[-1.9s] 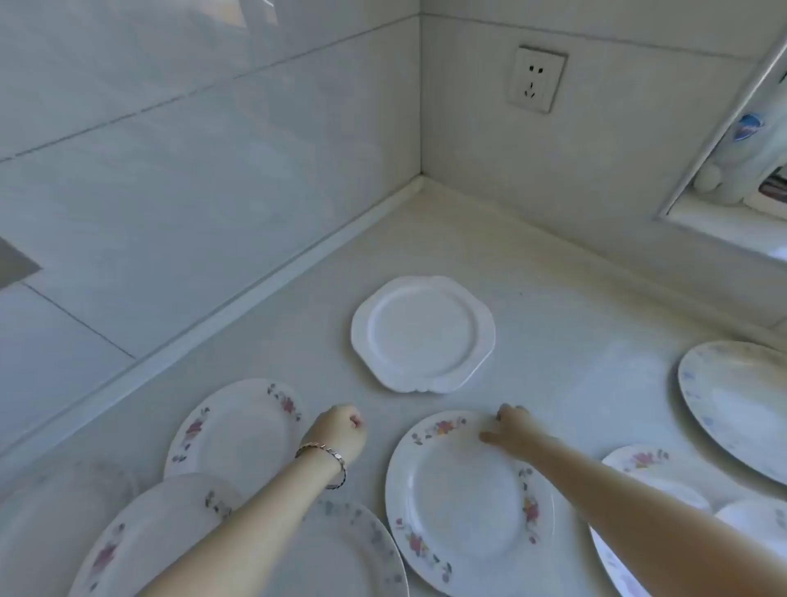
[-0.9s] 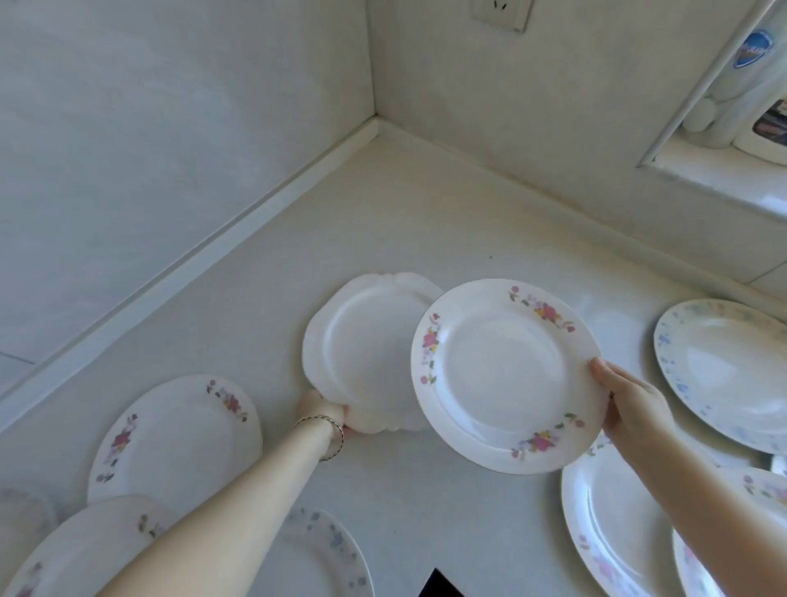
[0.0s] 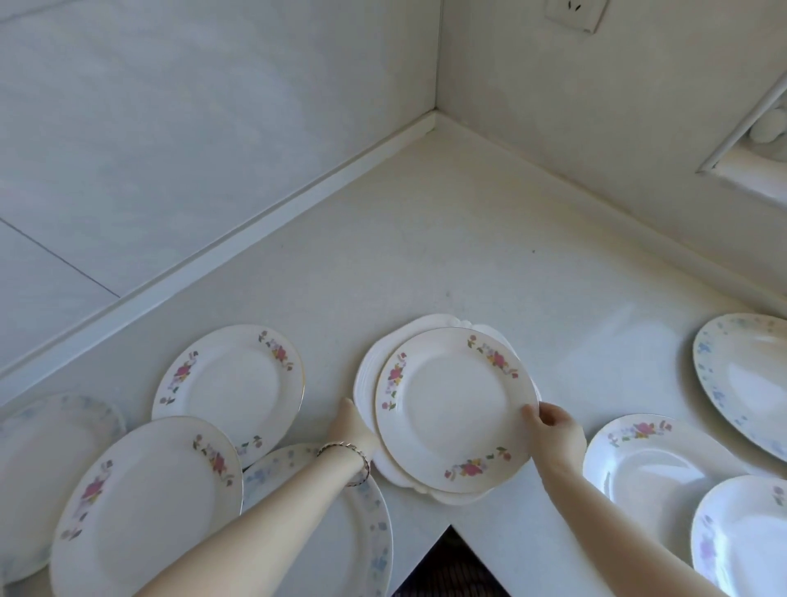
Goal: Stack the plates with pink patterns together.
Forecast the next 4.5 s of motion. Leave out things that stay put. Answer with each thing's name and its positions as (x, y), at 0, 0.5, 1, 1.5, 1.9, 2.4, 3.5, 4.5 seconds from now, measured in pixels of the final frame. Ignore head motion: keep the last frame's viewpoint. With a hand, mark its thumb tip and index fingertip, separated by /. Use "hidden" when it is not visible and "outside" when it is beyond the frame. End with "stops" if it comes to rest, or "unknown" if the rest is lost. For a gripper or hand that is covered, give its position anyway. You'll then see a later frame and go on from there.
white scalloped plate: (437, 409) (456, 421) stops
blue patterned plate: (314, 535) (314, 535) (314, 535) (317, 543) (358, 495) (483, 420) (465, 423) hidden
pink floral plate: (145, 512) (145, 512) (145, 512) (128, 540) (135, 537) (157, 515) (336, 428) (461, 420)
left hand: (369, 431)/(366, 418) (379, 428)/(362, 403) (273, 463)/(286, 454) (192, 567)/(213, 554) (203, 570)/(188, 565) (199, 559)/(183, 560) (294, 511)/(288, 499) (392, 420)/(375, 407)
right hand: (532, 409)/(525, 419) (521, 404)/(543, 397) (401, 444)/(396, 423) (333, 493)/(348, 460) (385, 455)/(390, 441) (536, 442)/(540, 433) (479, 394)/(478, 383) (511, 416)/(539, 393)

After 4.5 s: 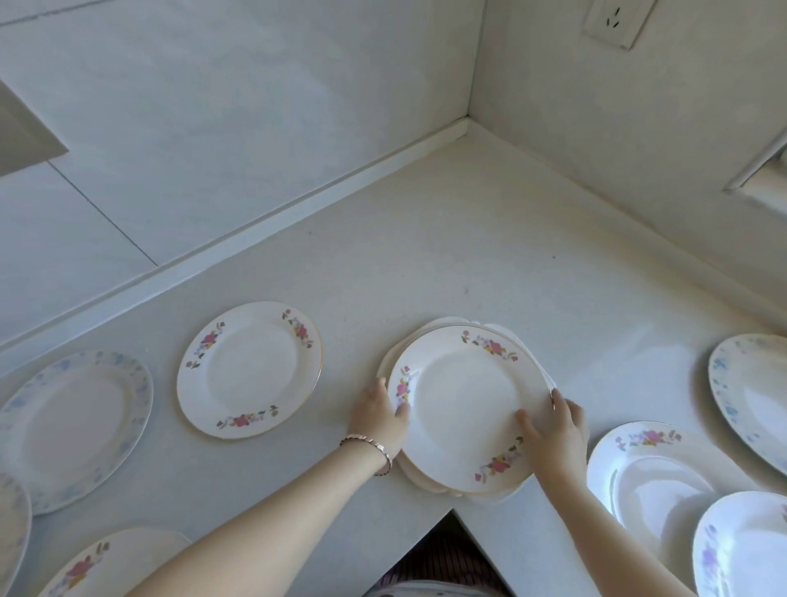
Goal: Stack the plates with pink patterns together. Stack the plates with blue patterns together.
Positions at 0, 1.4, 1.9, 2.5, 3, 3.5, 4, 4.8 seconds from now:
pink floral plate: (250, 369) (241, 363) (442, 390) (475, 411) (473, 408) (479, 399) stops
pink floral plate: (117, 572) (117, 572) (117, 572) (117, 572) (117, 572) (117, 572) outside (244, 474)
left hand: (404, 401)/(388, 389) (252, 404)/(242, 406) (370, 430)/(373, 415) (414, 419)/(392, 419) (419, 387)/(414, 386) (326, 436)/(342, 434) outside (161, 496)/(157, 528)
right hand: (520, 410)/(549, 391) (537, 389)/(545, 381) (536, 349)/(525, 350) (526, 417)/(555, 395) (525, 402)/(553, 382) (426, 412)/(419, 386) (159, 552)/(194, 528) (335, 407)/(326, 411)

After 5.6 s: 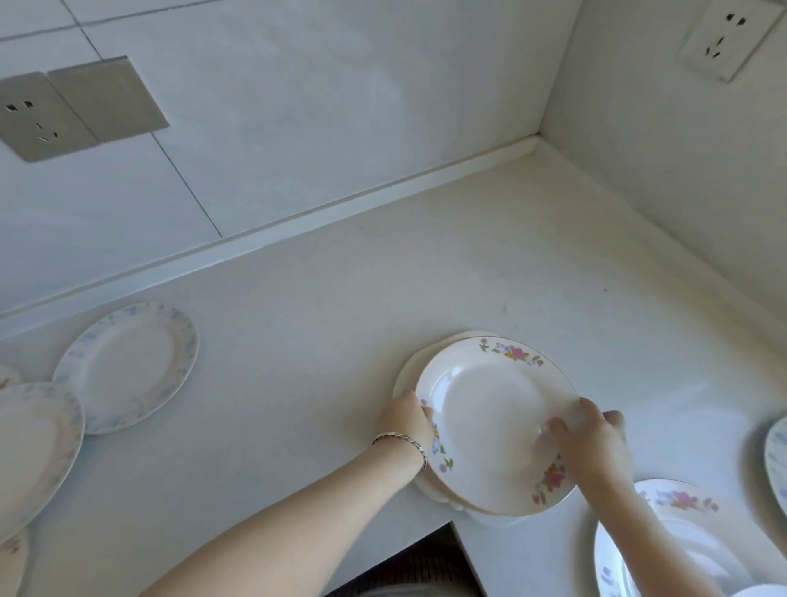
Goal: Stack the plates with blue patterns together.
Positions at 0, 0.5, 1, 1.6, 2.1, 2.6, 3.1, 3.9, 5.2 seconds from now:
blue patterned plate: (127, 367) (127, 367) (127, 367) (127, 367) (137, 364) (280, 356) (497, 393) (498, 425) hidden
blue patterned plate: (25, 455) (25, 455) (25, 455) (25, 455) (19, 464) (82, 380) (327, 326) (359, 327) (480, 404)
left hand: (420, 399)/(411, 402) (422, 400)/(409, 397) (347, 428)/(359, 424) (47, 516)/(45, 516) (33, 491)/(17, 486) (72, 447)/(55, 433) (309, 400)/(306, 381) (334, 398)/(336, 376) (407, 450)/(419, 429)
right hand: (554, 419)/(572, 403) (552, 422)/(572, 400) (442, 399)/(448, 368) (125, 398)/(151, 398) (158, 398)/(170, 392) (332, 372)/(326, 368) (575, 421)/(562, 418) (576, 452)/(582, 451) (551, 381)/(556, 385)

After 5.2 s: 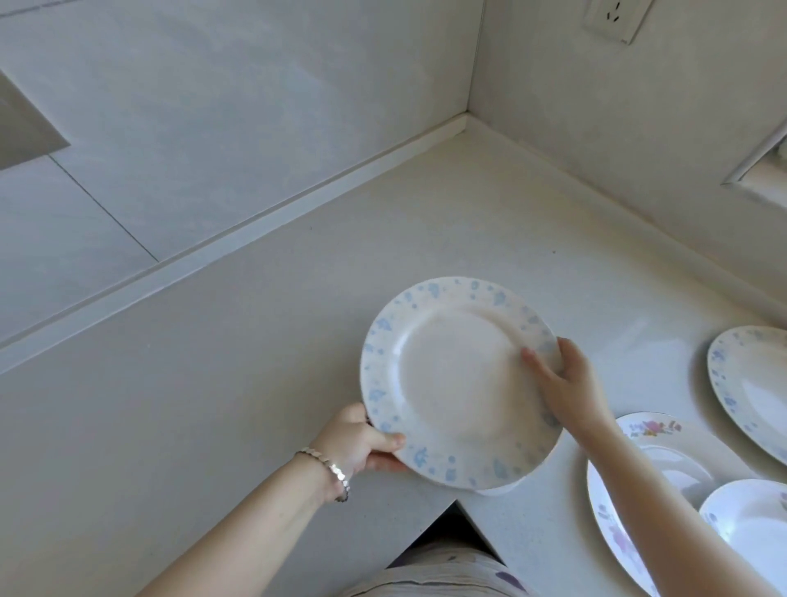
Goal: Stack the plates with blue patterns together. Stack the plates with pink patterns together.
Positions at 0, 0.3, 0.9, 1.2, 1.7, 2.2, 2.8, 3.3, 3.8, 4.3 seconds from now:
blue patterned plate: (462, 382) (490, 407) (479, 397) (481, 397) (478, 397) (496, 378) (496, 378) (496, 378) (496, 378) hidden
pink floral plate: outside outside outside outside outside outside outside outside (131, 510) (452, 395)
pink floral plate: outside outside outside outside outside outside outside outside outside (319, 324)
left hand: (403, 443)/(411, 419) (424, 441)/(424, 429) (413, 390)/(392, 378) (401, 363)/(397, 354) (400, 366)/(398, 352) (115, 510)/(117, 517) outside outside outside (284, 398)/(276, 384)
right hand: (525, 346)/(530, 348) (541, 387)/(559, 379) (527, 369)/(546, 357) (546, 336)/(526, 326) (538, 347)/(527, 335) (214, 463)/(216, 457) outside (71, 516)/(63, 516) (206, 460)/(204, 466) (527, 371)/(530, 375)

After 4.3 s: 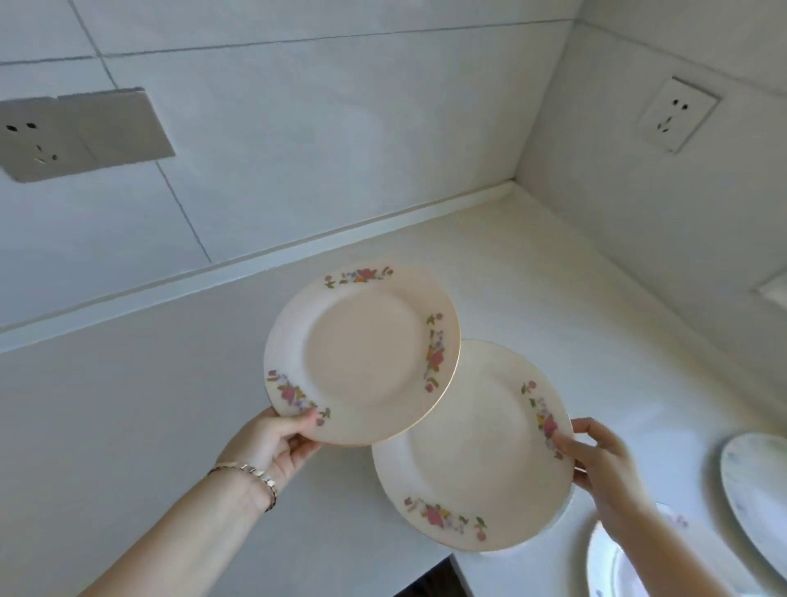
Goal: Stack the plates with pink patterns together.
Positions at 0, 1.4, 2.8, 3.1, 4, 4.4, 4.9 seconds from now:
pink floral plate: (473, 446) (500, 471) hidden hidden hidden hidden hidden
pink floral plate: (362, 352) (462, 370) (496, 443) (494, 441) (494, 441) (494, 441) hidden
pink floral plate: outside outside outside outside outside outside (560, 459)
left hand: (319, 416)/(317, 401) (409, 409)/(418, 393) (424, 385)/(428, 374) (437, 410)/(422, 386) (682, 592)/outside (737, 574)/(709, 578) (491, 371)/(483, 408)
right hand: (550, 436)/(553, 441) (576, 438)/(586, 433) (584, 439)/(572, 421) (579, 441)/(565, 429) outside outside (733, 543)/(703, 552)

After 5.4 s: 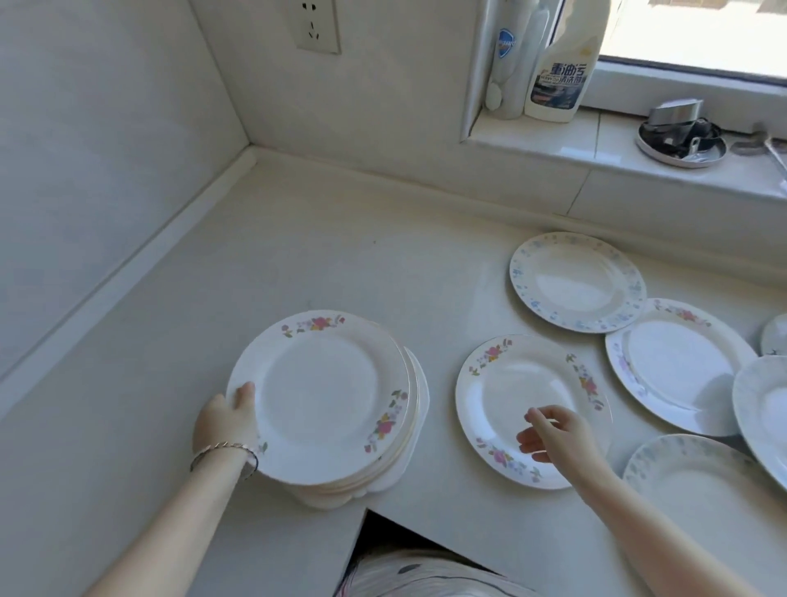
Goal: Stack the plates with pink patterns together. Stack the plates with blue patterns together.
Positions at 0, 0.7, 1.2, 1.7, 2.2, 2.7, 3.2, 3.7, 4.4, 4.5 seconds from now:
pink floral plate: (532, 410) (533, 409) (532, 385) (380, 371) (334, 400) (335, 400) (335, 403) (335, 403) hidden hidden
blue patterned plate: (577, 282) (577, 282) (577, 282) (577, 282) (577, 282) (577, 282) (577, 282) (539, 283) (330, 406) (331, 408)
left hand: (246, 381)/(243, 414) (275, 399)/(243, 378) (278, 399)/(249, 379) (254, 391)/(250, 378) (257, 393)/(256, 377) (249, 372)/(250, 370) (332, 328)/(326, 301) (335, 313)/(327, 297) (253, 390)/(226, 415) (256, 391)/(228, 415)
right hand: (530, 411)/(524, 421) (578, 432)/(620, 453) (582, 398)/(592, 398) (446, 362)/(448, 347) (398, 379)/(402, 371) (395, 359)/(396, 341) (555, 313)/(546, 329) (551, 329)/(553, 314) (404, 384)/(398, 361) (404, 383)/(403, 344)

